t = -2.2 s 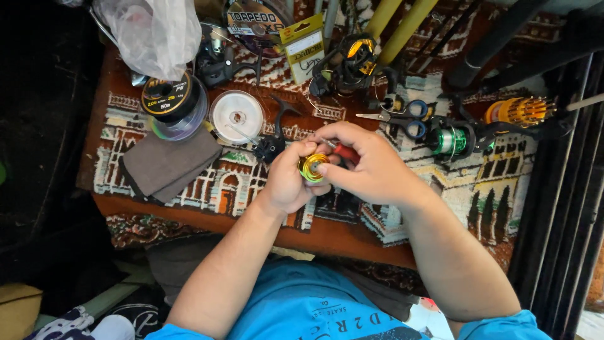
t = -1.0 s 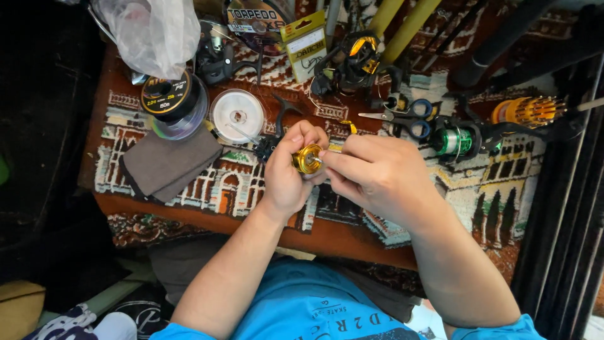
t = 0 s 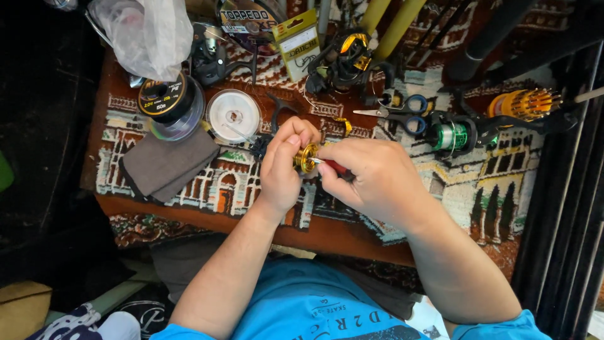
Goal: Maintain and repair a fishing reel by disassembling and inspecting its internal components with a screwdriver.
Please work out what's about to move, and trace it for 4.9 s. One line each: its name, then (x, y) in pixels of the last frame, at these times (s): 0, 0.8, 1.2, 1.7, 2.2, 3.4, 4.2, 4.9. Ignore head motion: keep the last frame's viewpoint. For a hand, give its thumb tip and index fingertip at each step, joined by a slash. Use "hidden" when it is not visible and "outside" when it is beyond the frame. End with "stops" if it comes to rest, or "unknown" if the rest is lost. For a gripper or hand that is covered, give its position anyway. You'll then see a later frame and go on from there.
gold and black reel spool: (306, 159) (301, 157) (299, 158) (292, 148) (302, 147) (305, 150) (298, 154) (315, 147)
red-handled screwdriver: (334, 166) (350, 162) (369, 138) (369, 134) (335, 152) (334, 161) (360, 149) (395, 125)
left hand: (297, 135)/(302, 149) (299, 130)/(300, 142) (299, 128)/(300, 141) (290, 122)/(294, 134) (296, 120)/(299, 132) (297, 124)/(302, 138) (293, 126)/(297, 138) (321, 119)/(318, 122)
right hand: (320, 165)/(317, 158) (330, 161)/(324, 156) (345, 127)/(339, 121) (346, 126)/(344, 125) (312, 149)/(315, 144) (315, 150)/(318, 153) (331, 140)/(335, 137) (375, 109)/(371, 108)

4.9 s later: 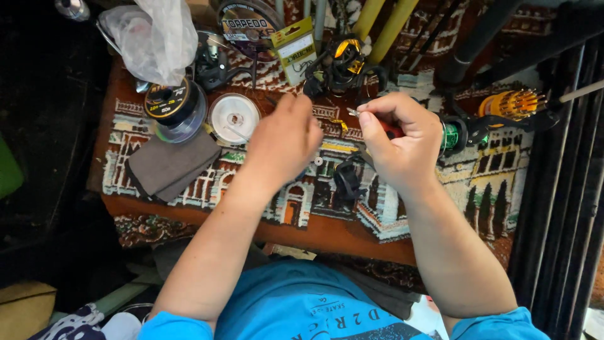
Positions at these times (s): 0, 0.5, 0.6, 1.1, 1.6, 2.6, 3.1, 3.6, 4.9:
red-handled screwdriver: (385, 126) (378, 123) (377, 123) (375, 119) (370, 121) (349, 136) (357, 115) (325, 164) (326, 151)
black reel body with shaft: (266, 145) (266, 145) (266, 145) (266, 145) (269, 147) (306, 142) (322, 119) (246, 124) (251, 130)
left hand: (315, 122)/(312, 125) (331, 149)/(320, 128) (330, 153)/(320, 127) (290, 150)/(277, 127) (270, 167)/(264, 128) (318, 150)/(299, 123) (280, 132)/(265, 92) (247, 130)/(243, 113) (261, 135)/(252, 115)
right hand: (366, 110)/(361, 110) (352, 111)/(351, 111) (352, 111)/(350, 111) (352, 109)/(352, 107) (347, 113)/(347, 112) (321, 152)/(320, 137) (338, 124)/(346, 138) (314, 166)/(314, 165) (315, 158)/(311, 149)

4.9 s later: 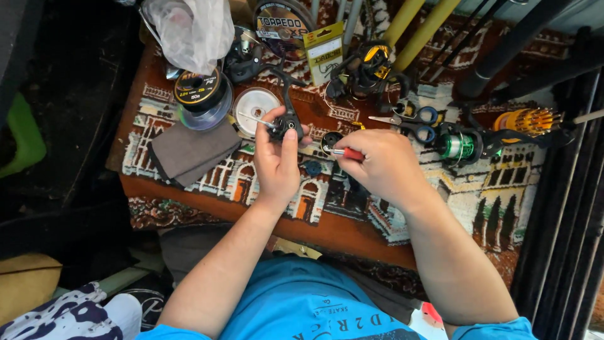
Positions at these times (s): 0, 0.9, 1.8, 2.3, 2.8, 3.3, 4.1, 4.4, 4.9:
red-handled screwdriver: (352, 154) (337, 161) (344, 155) (330, 157) (330, 157) (330, 158) (333, 158) (321, 157) (311, 160)
black reel body with shaft: (287, 126) (286, 135) (297, 134) (288, 134) (288, 133) (289, 135) (289, 136) (287, 136) (284, 137)
left hand: (290, 131)/(282, 111) (274, 140)/(274, 118) (287, 132)/(303, 120) (270, 134)/(292, 120) (272, 132)/(293, 120) (273, 134)/(296, 123) (277, 139)/(297, 127) (276, 140)/(295, 127) (270, 136)/(289, 127)
right hand: (340, 159)/(338, 150) (325, 162)/(319, 148) (333, 152)/(330, 145) (318, 156)/(315, 145) (320, 155)/(317, 146) (325, 154)/(320, 147) (323, 155)/(321, 151) (316, 159)/(315, 158) (311, 170)/(305, 169)

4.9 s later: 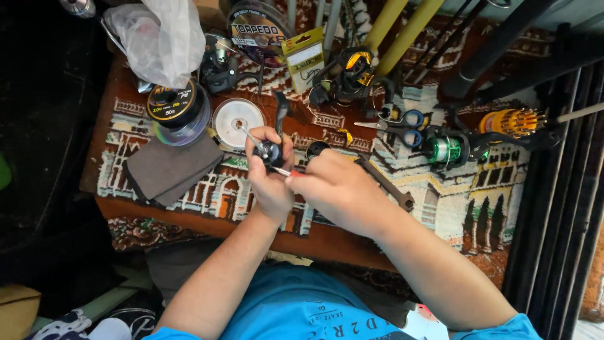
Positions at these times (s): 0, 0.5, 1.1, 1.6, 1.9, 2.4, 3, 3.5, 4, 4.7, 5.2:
red-handled screwdriver: (297, 176) (322, 170) (319, 167) (317, 167) (320, 165) (315, 161) (301, 164) hidden hidden (336, 174) (340, 160)
black reel body with shaft: (269, 152) (275, 153) (273, 151) (272, 150) (274, 149) (275, 148) (279, 150) (285, 155) (287, 155) (276, 153) (267, 149)
left hand: (255, 153)/(274, 141) (264, 156)/(281, 140) (263, 154)/(279, 138) (259, 151)/(276, 137) (261, 151)/(278, 137) (262, 151)/(279, 137) (269, 153)/(283, 138) (285, 159)/(286, 140) (290, 167)/(288, 142) (267, 160)/(280, 135) (242, 149)/(271, 132)
right hand: (298, 186)/(292, 184) (312, 169)/(315, 147) (305, 172)/(307, 150) (316, 167)/(309, 151) (309, 171)/(309, 149) (305, 174)/(307, 152) (304, 165)/(302, 159) (297, 169)/(296, 164) (304, 163)/(304, 167) (312, 158)/(313, 159) (323, 151)/(323, 151)

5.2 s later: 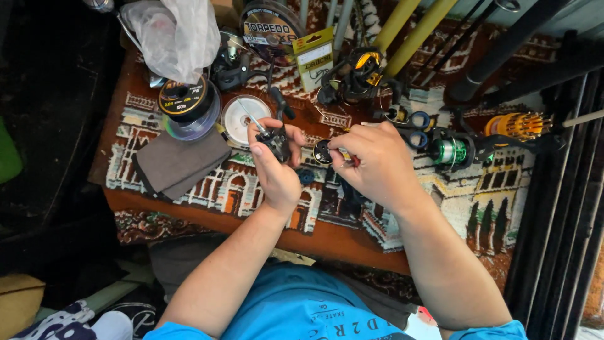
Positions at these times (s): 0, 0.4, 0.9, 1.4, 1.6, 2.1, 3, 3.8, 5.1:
red-handled screwdriver: (348, 157) (350, 178) (335, 197) (336, 192) (339, 189) (365, 174) (374, 163) (376, 160) (364, 169)
black reel body with shaft: (276, 144) (287, 155) (296, 171) (295, 165) (293, 162) (287, 157) (284, 149) (283, 146) (292, 156)
black reel side cover: hidden hidden (306, 174) (304, 170) (306, 168) (332, 155) (359, 147) (349, 140) (341, 142)
left hand: (251, 143)/(280, 127) (262, 158)/(288, 135) (279, 165)/(299, 146) (268, 156)/(294, 145) (263, 154)/(295, 143) (261, 139)/(294, 141) (259, 135)/(286, 133) (259, 133)/(284, 129) (266, 141)/(298, 139)
right hand: (331, 148)/(331, 148) (316, 168)/(311, 147) (307, 183)/(295, 156) (304, 178)/(299, 156) (305, 180)/(302, 155) (326, 170)/(326, 134) (349, 160)/(355, 136) (355, 164)/(362, 144) (329, 155)/(339, 149)

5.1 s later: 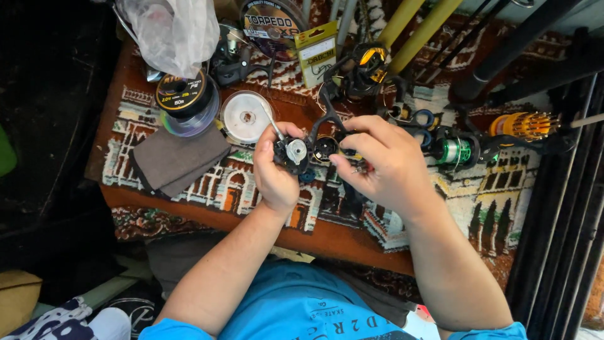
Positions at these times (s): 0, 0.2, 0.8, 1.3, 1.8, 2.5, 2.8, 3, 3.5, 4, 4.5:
red-handled screwdriver: (366, 167) (367, 166) (358, 173) (361, 166) (363, 160) (365, 158) (375, 154) (375, 148) (355, 159) (359, 160) (363, 164)
black reel body with shaft: (293, 153) (294, 153) (312, 155) (315, 146) (317, 144) (319, 143) (312, 137) (292, 126) (289, 124) (294, 126) (316, 138)
small wire ring spring: hidden hidden hidden hidden (324, 139) (325, 137) (333, 130) (336, 129) (323, 146) (323, 148) hidden
left hand: (267, 138)/(300, 136) (269, 139)/(300, 136) (291, 153)/(312, 137) (298, 152)/(309, 131) (301, 152)/(310, 129) (302, 150)/(309, 127) (299, 146)/(305, 125) (276, 139)/(280, 117) (273, 138)/(273, 117) (272, 139)/(276, 119) (298, 147)/(301, 125)
right hand: (331, 153)/(342, 147) (330, 152)/(340, 144) (321, 160)/(325, 148) (326, 150)/(331, 148) (329, 144)/(331, 142) (334, 139)/(337, 140) (342, 137)/(345, 136) (344, 133)/(347, 134) (335, 152)/(341, 152) (335, 151)/(342, 152) (330, 149)/(332, 138)

